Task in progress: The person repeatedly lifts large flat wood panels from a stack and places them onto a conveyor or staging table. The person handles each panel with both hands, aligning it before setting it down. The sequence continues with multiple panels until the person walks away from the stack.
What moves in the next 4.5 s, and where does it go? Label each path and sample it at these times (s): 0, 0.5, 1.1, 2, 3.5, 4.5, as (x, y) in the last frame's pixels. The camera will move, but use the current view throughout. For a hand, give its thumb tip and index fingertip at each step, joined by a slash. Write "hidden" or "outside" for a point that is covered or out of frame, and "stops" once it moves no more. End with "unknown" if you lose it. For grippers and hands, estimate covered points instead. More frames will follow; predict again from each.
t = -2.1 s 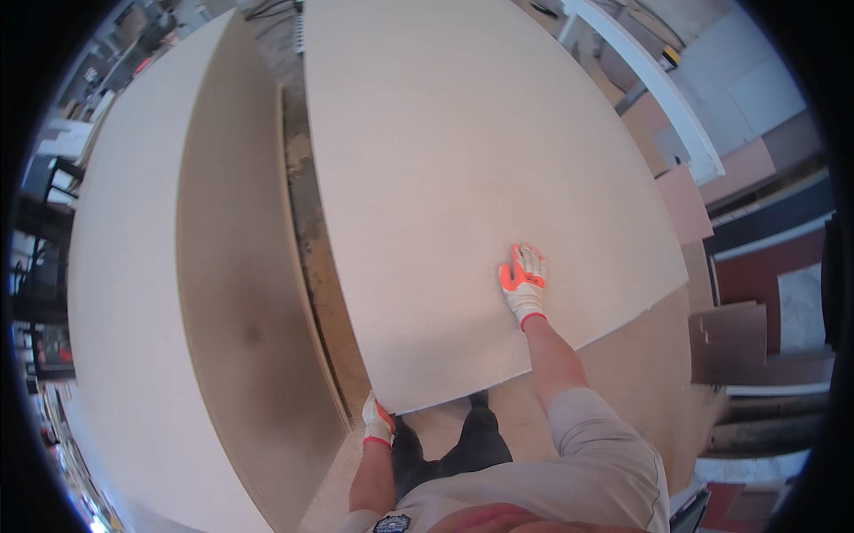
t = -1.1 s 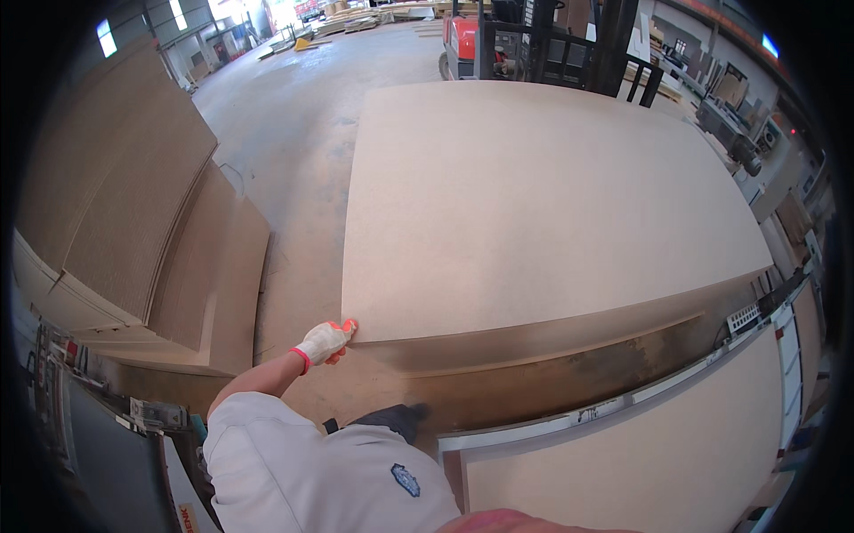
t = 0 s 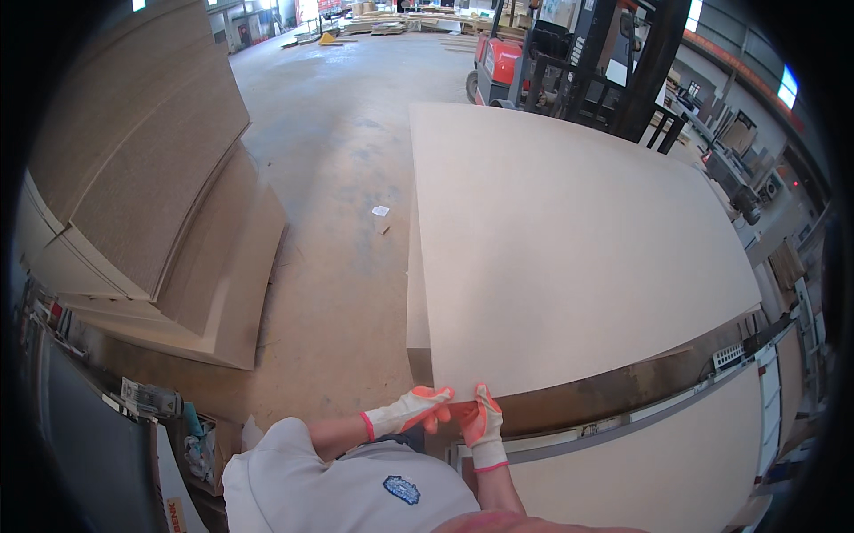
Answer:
large tan wood panel: (587, 240) (594, 342) (623, 408) (622, 531) (637, 524) (662, 457)
large tan wood panel: (416, 300) (416, 300) (416, 300) (416, 300) (416, 300) (592, 245)
left hand: (449, 396)/(444, 417) (402, 377)/(408, 391) (332, 317)/(334, 310) (406, 483)/(402, 487) (479, 445)/(488, 450) (405, 321)/(396, 346)
right hand: (480, 389)/(466, 383) outside outside outside outside (497, 479)/(487, 477)

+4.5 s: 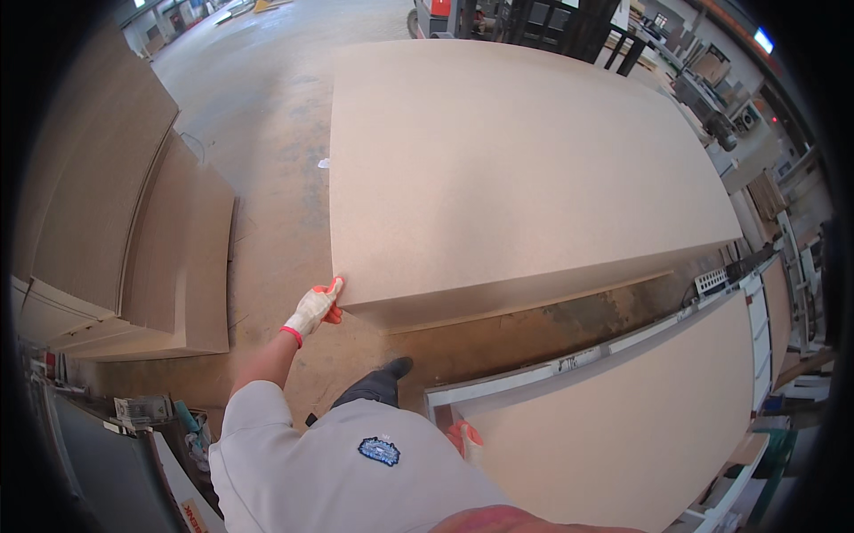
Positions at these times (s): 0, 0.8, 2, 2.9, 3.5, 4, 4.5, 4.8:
large tan wood panel: (534, 167) (518, 152) (574, 368) (525, 456) (589, 479) (577, 493) (593, 497) (606, 487)
left hand: (340, 276)/(338, 303) (383, 327)/(385, 346) (263, 306)/(284, 304) (313, 382)/(330, 392) (374, 369)/(376, 377) (441, 365)/(445, 372) (452, 371)/(455, 377) (457, 377)/(466, 385)
right hand: (469, 427)/(460, 425) (406, 318)/(393, 315) outside outside/(362, 525) outside outside outside outside

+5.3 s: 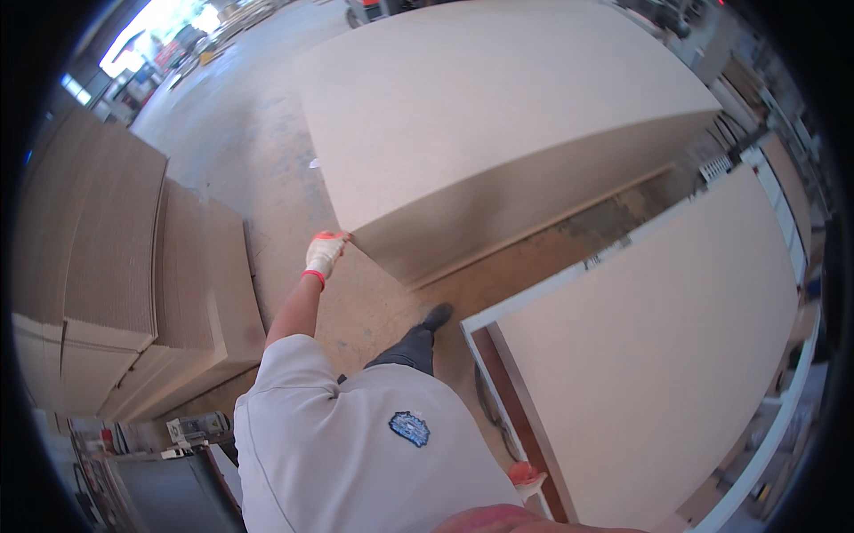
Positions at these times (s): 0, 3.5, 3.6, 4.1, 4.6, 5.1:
large tan wood panel: (494, 87) (403, 304) (397, 305) (380, 353) (566, 359) (675, 398)
left hand: (352, 234)/(348, 245) (259, 255)/(268, 255) (252, 253)/(261, 252) (269, 245)/(294, 245) (418, 376)/(426, 386) (426, 294)/(440, 302)
right hand: (547, 473)/(537, 467) (464, 506)/(456, 503) (444, 505)/(438, 501) (409, 516)/(401, 510) (488, 499)/(490, 488) (547, 509)/(541, 501)

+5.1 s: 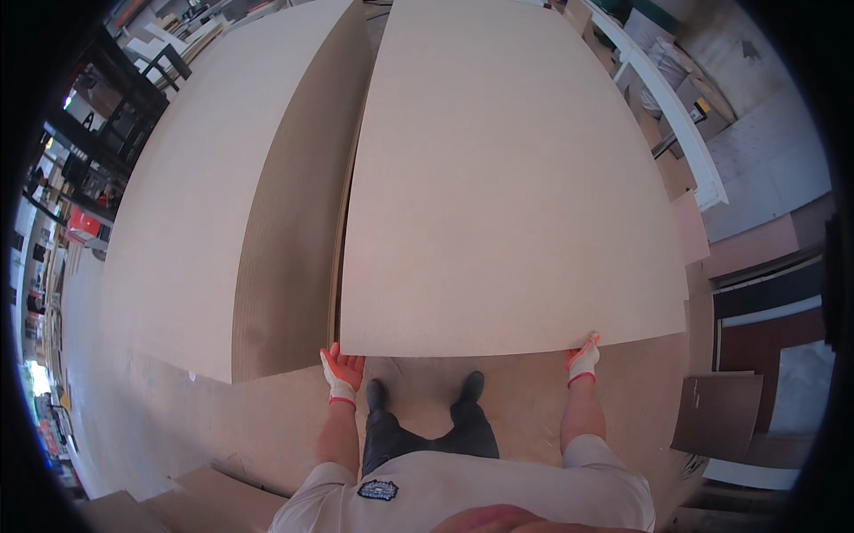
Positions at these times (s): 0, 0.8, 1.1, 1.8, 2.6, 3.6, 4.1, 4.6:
large tan wood panel: (500, 153) (497, 165) (499, 162) (537, 136) stops
large tan wood panel: (194, 187) (194, 187) (194, 187) (194, 187) (192, 220) (307, 191) (382, 307) (403, 347)
left hand: (321, 349)/(338, 341) (359, 306)/(363, 301) (359, 305)/(365, 299) (221, 393)/(245, 409) (263, 377)/(279, 384) (240, 426)/(258, 411) (236, 482)/(243, 468) (278, 480)/(292, 465)
right hand: (597, 330)/(587, 332) (618, 309)/(609, 307) (612, 317)/(608, 318) (492, 358)/(494, 369) (254, 353)/(254, 365) (518, 265)/(518, 270) (564, 430)/(561, 437) (576, 473)/(568, 469)

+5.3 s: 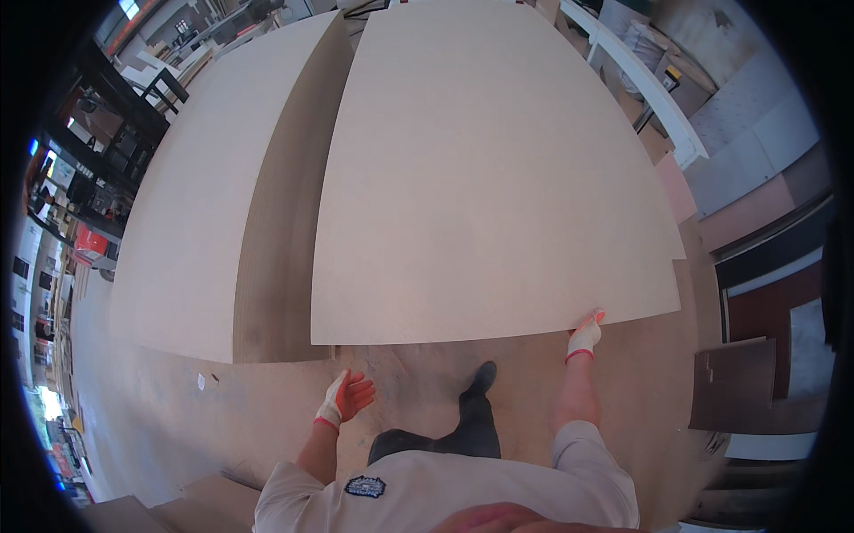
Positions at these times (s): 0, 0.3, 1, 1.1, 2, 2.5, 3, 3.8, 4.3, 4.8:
large tan wood panel: (480, 160) (477, 143) (499, 147) (499, 141) (418, 110) stops
large tan wood panel: (194, 187) (194, 187) (194, 187) (194, 187) (200, 204) (203, 205) (209, 190) (225, 200) (215, 193) (217, 195)
left hand: (345, 366)/(362, 371) (320, 306)/(328, 303) (349, 270)/(356, 271) (347, 273)/(352, 274) (228, 354)/(252, 373) (264, 335)/(284, 351) (277, 316)/(300, 322) unknown
right hand: (601, 306)/(588, 312) (616, 293)/(606, 298) (630, 269)/(623, 279) (631, 268)/(624, 277) (432, 330)/(438, 336) (280, 304)/(283, 323) (289, 291)/(289, 297) (273, 293)/(277, 300) (283, 290)/(284, 301) (291, 295)/(290, 295)

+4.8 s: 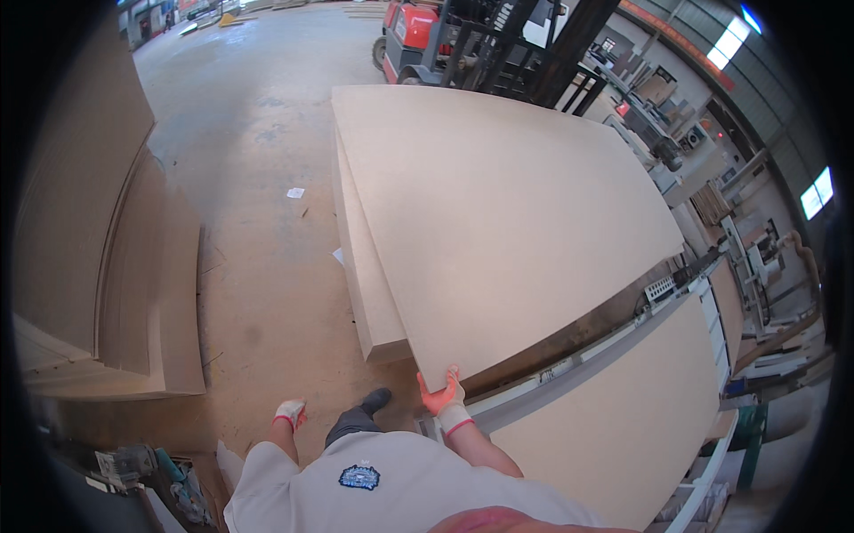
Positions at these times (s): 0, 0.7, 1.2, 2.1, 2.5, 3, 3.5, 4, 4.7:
large tan wood panel: (514, 213) (527, 296) (476, 404) (497, 480) (552, 471) (573, 467) (557, 476) (566, 477) (580, 453)
left hand: (308, 399)/(307, 410) (323, 390)/(324, 404) (252, 369)/(264, 364) (297, 459)/(322, 462) (398, 462)/(404, 468) (411, 392)/(423, 393) (427, 382)/(437, 382) (473, 411)/(478, 414) (402, 358)/(399, 369)
right hand: (451, 368)/(449, 362) (522, 480)/(518, 478) outside outside outside outside outside outside outside

